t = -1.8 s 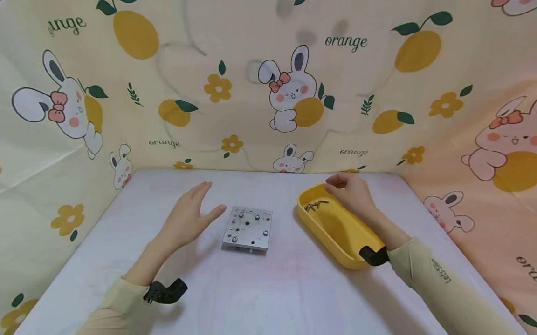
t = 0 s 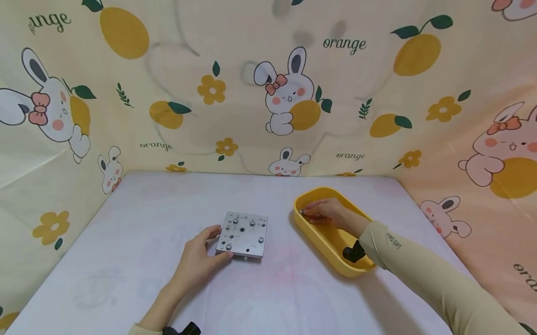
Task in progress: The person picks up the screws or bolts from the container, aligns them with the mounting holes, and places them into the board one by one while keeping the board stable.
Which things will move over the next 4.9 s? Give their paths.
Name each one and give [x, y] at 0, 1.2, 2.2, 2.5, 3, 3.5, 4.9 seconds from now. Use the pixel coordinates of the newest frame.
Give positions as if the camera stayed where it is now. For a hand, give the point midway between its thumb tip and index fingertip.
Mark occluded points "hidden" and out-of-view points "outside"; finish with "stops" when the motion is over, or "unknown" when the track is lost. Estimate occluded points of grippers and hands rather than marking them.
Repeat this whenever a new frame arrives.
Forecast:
silver metal screw: hidden hidden [270, 207] [257, 216] [243, 226] [241, 232] [242, 231]
right hand: [309, 209] [305, 217] [278, 194] [269, 205] [253, 219] [246, 230] [324, 192]

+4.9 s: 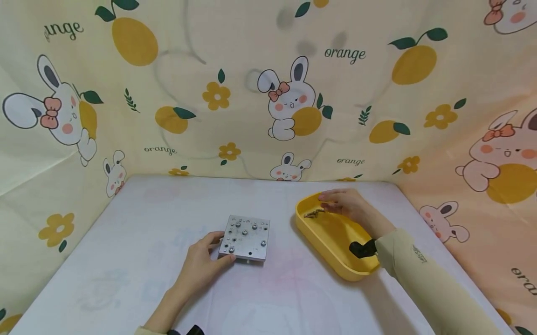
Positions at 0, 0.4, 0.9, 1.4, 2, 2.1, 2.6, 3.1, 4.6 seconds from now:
silver metal screw: hidden hidden hidden hidden hidden hidden hidden [309, 209] [243, 228]
right hand: [325, 196] [316, 211] [308, 217] [306, 220] [306, 221] [306, 220] [307, 221] [314, 203] [252, 219]

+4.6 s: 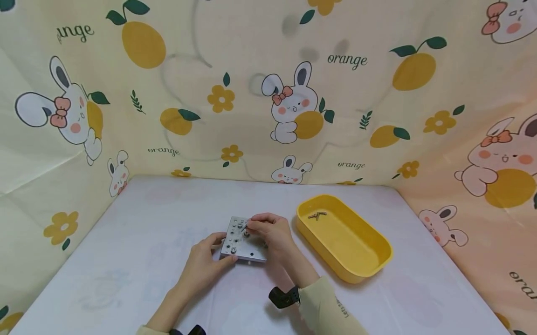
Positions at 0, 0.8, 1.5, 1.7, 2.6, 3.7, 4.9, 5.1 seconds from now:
silver metal screw: [245, 229] [238, 239] stops
right hand: [254, 220] [245, 234] [242, 238] [242, 239] [323, 201] [313, 224] [313, 229] [313, 229]

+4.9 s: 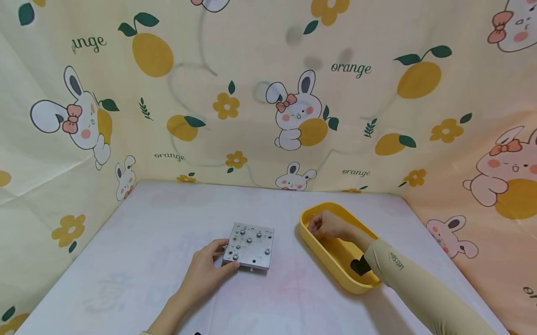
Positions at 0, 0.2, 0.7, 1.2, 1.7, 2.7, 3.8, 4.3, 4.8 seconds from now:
silver metal screw: hidden hidden hidden hidden hidden [293, 208] [234, 247] [232, 250] [230, 250]
right hand: [316, 237] [317, 237] [317, 237] [318, 240] [317, 239] [299, 202] [242, 240] [239, 246] [237, 246]

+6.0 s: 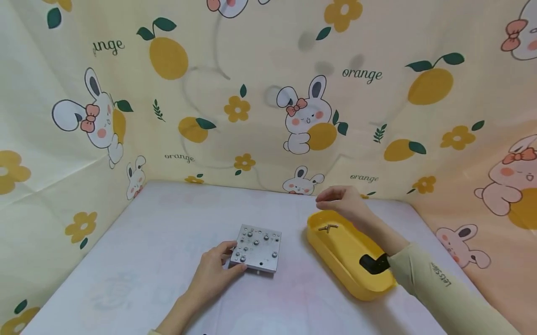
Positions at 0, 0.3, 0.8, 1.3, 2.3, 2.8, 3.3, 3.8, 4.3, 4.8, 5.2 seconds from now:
silver metal screw: hidden hidden hidden hidden [324, 230] [327, 226] [329, 216] [311, 211] [277, 237] [265, 256] [264, 260]
right hand: [321, 203] [339, 209] [336, 222] [333, 226] [329, 231] [333, 224] [336, 212] [318, 208] [285, 232] [273, 250] [272, 254]

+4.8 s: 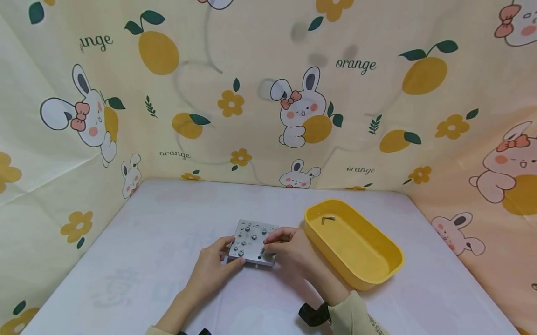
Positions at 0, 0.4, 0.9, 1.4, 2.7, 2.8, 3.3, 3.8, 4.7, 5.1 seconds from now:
right hand: [270, 244] [269, 248] [268, 250] [266, 251] [289, 208] [303, 195] [329, 208] [329, 213] [329, 221] [330, 222]

